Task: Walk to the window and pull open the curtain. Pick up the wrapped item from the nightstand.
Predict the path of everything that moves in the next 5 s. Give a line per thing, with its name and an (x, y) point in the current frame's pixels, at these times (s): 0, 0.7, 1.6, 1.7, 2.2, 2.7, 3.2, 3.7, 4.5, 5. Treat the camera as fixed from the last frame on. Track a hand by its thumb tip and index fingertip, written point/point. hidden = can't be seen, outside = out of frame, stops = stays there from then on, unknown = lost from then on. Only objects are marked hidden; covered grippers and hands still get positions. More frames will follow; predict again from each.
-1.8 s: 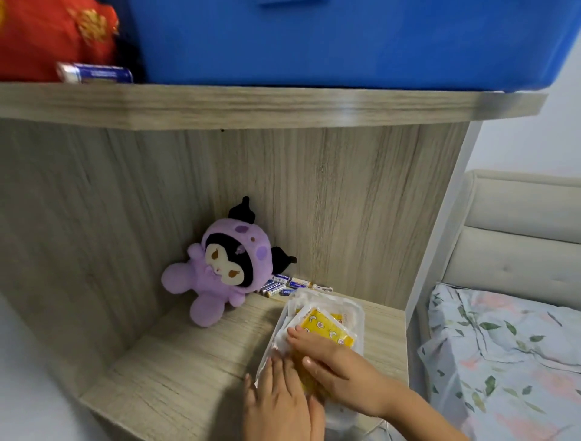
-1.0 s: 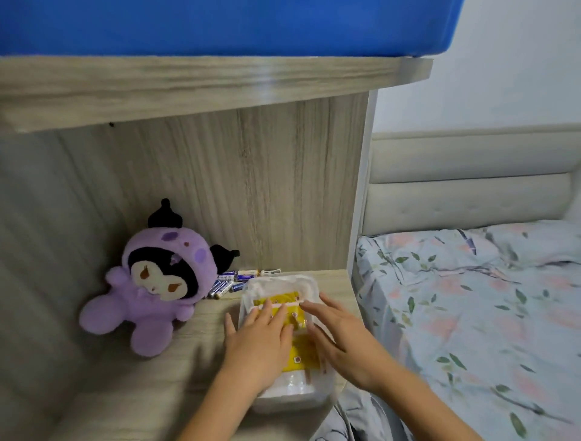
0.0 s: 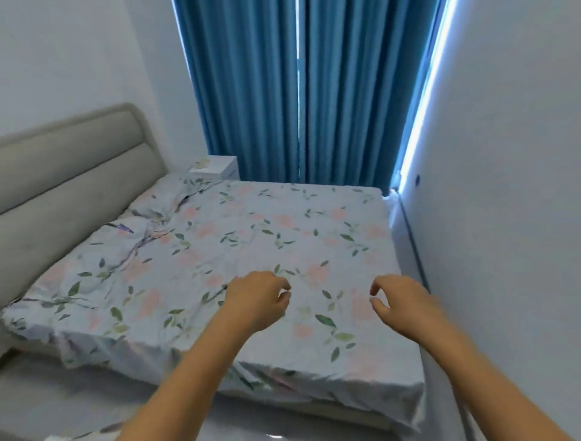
left hand: (290, 285)/(290, 281) (507, 230)/(499, 227) (438, 164)/(433, 164) (434, 157)/(429, 157) (418, 143)/(414, 144) (403, 122)/(400, 123) (379, 115)/(377, 118) (354, 108)/(353, 111) (304, 109)/(301, 112) (264, 113)/(262, 116)
right hand: (366, 292)/(366, 287) (577, 258)/(566, 245) (485, 165)/(479, 162) (478, 157)/(473, 154) (446, 136)/(443, 136) (425, 118)/(422, 118) (398, 111)/(395, 111) (366, 100)/(365, 102) (307, 102)/(303, 103) (267, 106)/(263, 107)

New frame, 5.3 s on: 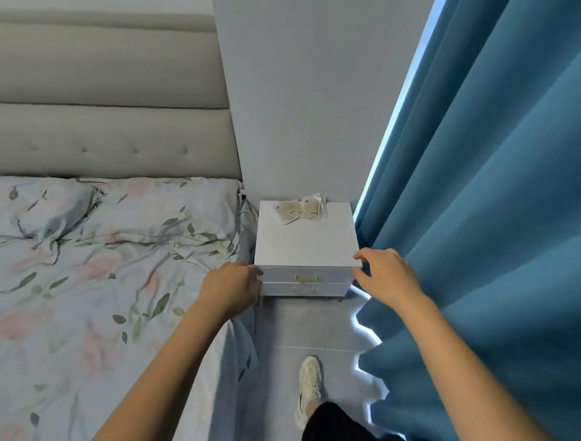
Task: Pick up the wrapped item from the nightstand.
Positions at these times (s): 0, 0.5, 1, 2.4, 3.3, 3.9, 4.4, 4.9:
clear packet with beige printed back: (288, 213) (288, 213) (288, 213) (266, 231) hidden hidden hidden hidden
yellow patterned packet in clear wrapper: hidden hidden hidden (282, 211) (273, 213) (268, 218) (266, 215) (264, 215)
left hand: (260, 276)/(262, 268) (267, 192)/(268, 191) (259, 202)/(263, 204) (264, 216)/(256, 209) (271, 211)/(272, 213) (266, 218)/(265, 216) (264, 214)/(263, 214) (262, 214)/(261, 213)
right hand: (356, 263)/(354, 253) (314, 188)/(314, 184) (294, 211)/(291, 207) (278, 216)/(291, 206) (283, 206)/(289, 209) (285, 213)/(291, 199) (295, 207)/(300, 209) (284, 212)/(294, 206)

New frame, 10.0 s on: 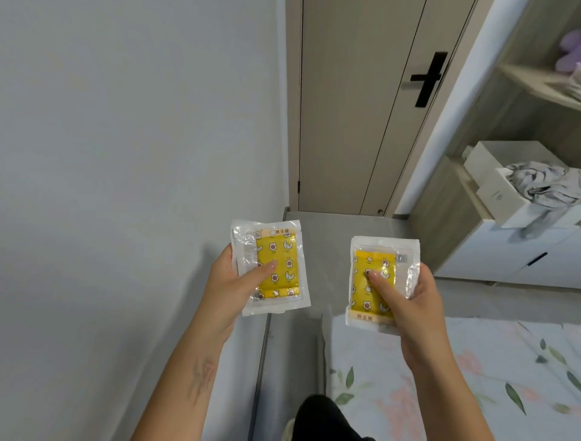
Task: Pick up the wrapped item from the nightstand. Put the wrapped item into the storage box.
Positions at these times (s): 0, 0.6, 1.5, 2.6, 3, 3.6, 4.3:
yellow patterned packet in clear wrapper: (272, 266) (317, 130) (453, 65) outside outside outside outside
yellow patterned packet in clear wrapper: (380, 283) (376, 131) (485, 64) outside outside outside outside
left hand: (275, 261)/(266, 242) (320, 124)/(315, 114) (453, 68)/(456, 63) outside outside outside outside
right hand: (371, 272)/(387, 258) (371, 126)/(380, 122) (483, 70)/(497, 69) outside outside outside outside

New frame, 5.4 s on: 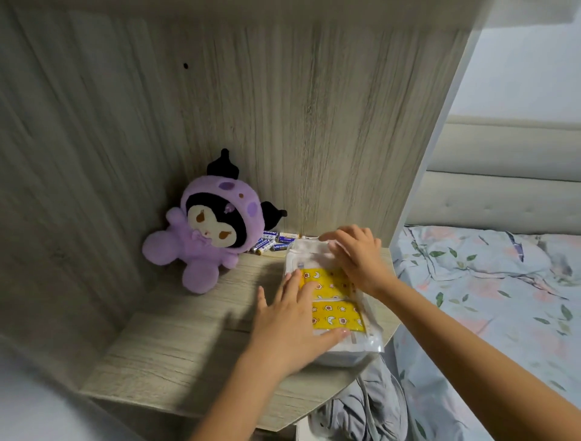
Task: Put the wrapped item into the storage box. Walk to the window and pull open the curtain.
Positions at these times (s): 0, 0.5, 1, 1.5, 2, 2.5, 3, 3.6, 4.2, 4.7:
left hand: (348, 327)/(315, 274) (466, 347)/(457, 332) unknown
right hand: (327, 240)/(317, 239) (529, 380)/(521, 373) unknown

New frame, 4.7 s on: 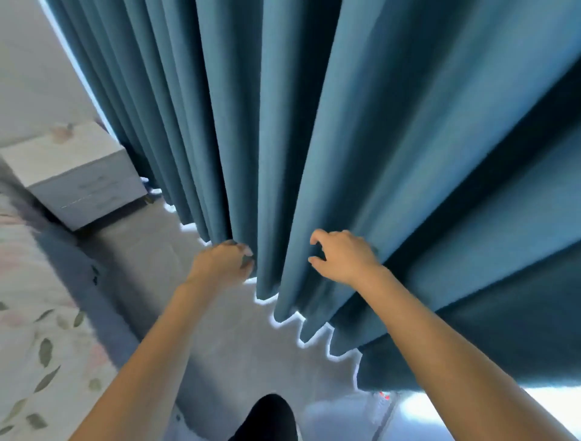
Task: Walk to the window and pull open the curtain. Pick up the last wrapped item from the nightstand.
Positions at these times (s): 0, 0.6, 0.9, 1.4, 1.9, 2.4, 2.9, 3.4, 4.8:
clear packet with beige printed back: (62, 134) (62, 134) (62, 134) (62, 134) (62, 134) (62, 134) (57, 135) (37, 129) (21, 140)
yellow patterned packet in clear wrapper: hidden hidden hidden hidden hidden hidden (20, 102) (20, 102) (4, 114)
left hand: (247, 256)/(247, 253) (69, 196)/(67, 198) (36, 157)/(33, 160) (9, 99)/(12, 106) outside (12, 115)/(16, 119) (29, 138)/(33, 141) (30, 124)/(34, 129) (14, 133)/(24, 134)
right hand: (308, 251)/(311, 237) (135, 176)/(136, 170) (94, 136)/(96, 132) (60, 86)/(61, 87) (23, 85)/(26, 86) (45, 138)/(47, 140) (49, 137)/(63, 128) (35, 121)/(35, 121) (34, 128)/(38, 125)

